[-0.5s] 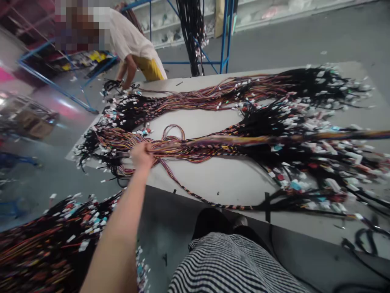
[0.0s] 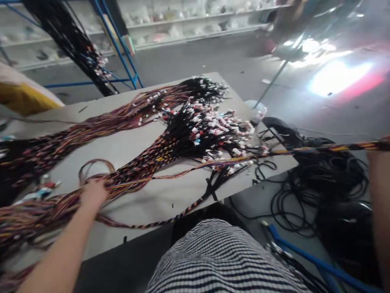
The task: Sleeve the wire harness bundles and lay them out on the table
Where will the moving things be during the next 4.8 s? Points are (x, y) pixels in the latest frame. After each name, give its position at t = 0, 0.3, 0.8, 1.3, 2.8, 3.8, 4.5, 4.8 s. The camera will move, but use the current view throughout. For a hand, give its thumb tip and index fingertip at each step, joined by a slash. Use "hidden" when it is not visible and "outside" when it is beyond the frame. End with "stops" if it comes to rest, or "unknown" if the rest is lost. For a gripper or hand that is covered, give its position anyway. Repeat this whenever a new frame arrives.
wire harness with red, blue and white connectors: (244, 160) (287, 155) (279, 127) (264, 135) (263, 135) (265, 133) (264, 135) (261, 136)
thin metal threading rod: hidden hidden hidden (262, 149) (277, 150) (266, 141) hidden hidden
left hand: (119, 183)/(119, 186) (248, 162)/(249, 166) (261, 136)/(259, 141) (263, 138)/(264, 138) (264, 136)/(261, 137) (266, 134)/(263, 138) (260, 131)/(261, 140) (262, 129)/(263, 140)

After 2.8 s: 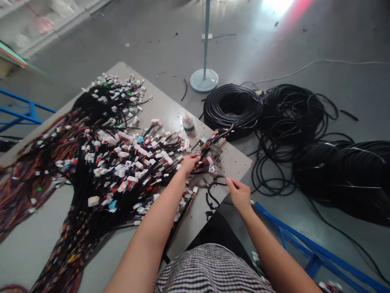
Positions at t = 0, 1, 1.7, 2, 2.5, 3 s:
thin metal threading rod: (221, 175) (207, 163) hidden hidden hidden hidden
left hand: (203, 156)/(202, 155) (203, 154)/(203, 158) (196, 149)/(201, 162) (197, 149)/(204, 162) (204, 156)/(201, 167) (204, 153)/(206, 165)
right hand: (227, 179)/(224, 178) (214, 155)/(210, 163) (223, 144)/(218, 142) (215, 144)/(216, 144) (217, 143)/(218, 144) (217, 141)/(218, 143)

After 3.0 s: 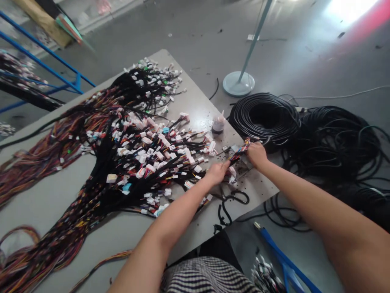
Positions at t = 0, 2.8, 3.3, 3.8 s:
wire harness with red, blue and white connectors: (233, 160) (119, 291) (181, 216) (220, 169)
left hand: (229, 160)/(227, 173) outside (72, 256)/(76, 253) (216, 160)/(218, 170)

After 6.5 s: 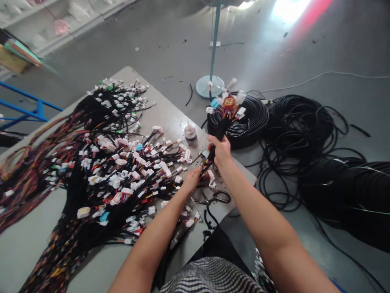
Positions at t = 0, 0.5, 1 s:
right hand: (208, 136)/(214, 139) (215, 141)/(214, 146) (211, 191)/(216, 184)

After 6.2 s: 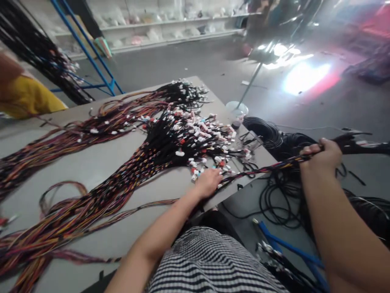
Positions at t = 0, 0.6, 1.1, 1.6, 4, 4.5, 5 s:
wire harness with red and white connectors: (262, 170) (251, 142) (240, 147) (232, 150) (225, 148) stops
long black sleeve tubing: (241, 216) (241, 216) hidden hidden (282, 151) (282, 217) (280, 199)
thin metal threading rod: hidden hidden hidden (227, 160) (244, 140) stops
left hand: (217, 179)/(219, 176) (242, 141)/(241, 147) (245, 142)/(244, 143) (245, 142)/(244, 142) (255, 137)/(254, 142) (215, 193)/(204, 203) (272, 199)/(266, 200)
right hand: (318, 141)/(322, 146) (299, 107)/(302, 104) (262, 121)/(264, 125) (234, 164)/(232, 163) (288, 141)/(280, 148) unknown

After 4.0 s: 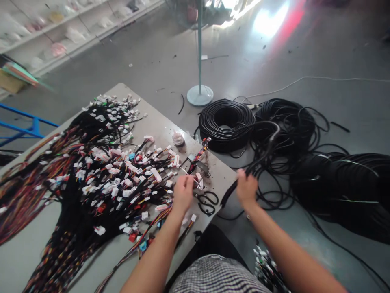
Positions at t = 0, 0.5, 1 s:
long black sleeve tubing: (235, 186) (255, 282) outside
left hand: (195, 176)/(199, 179) (157, 290)/outside outside

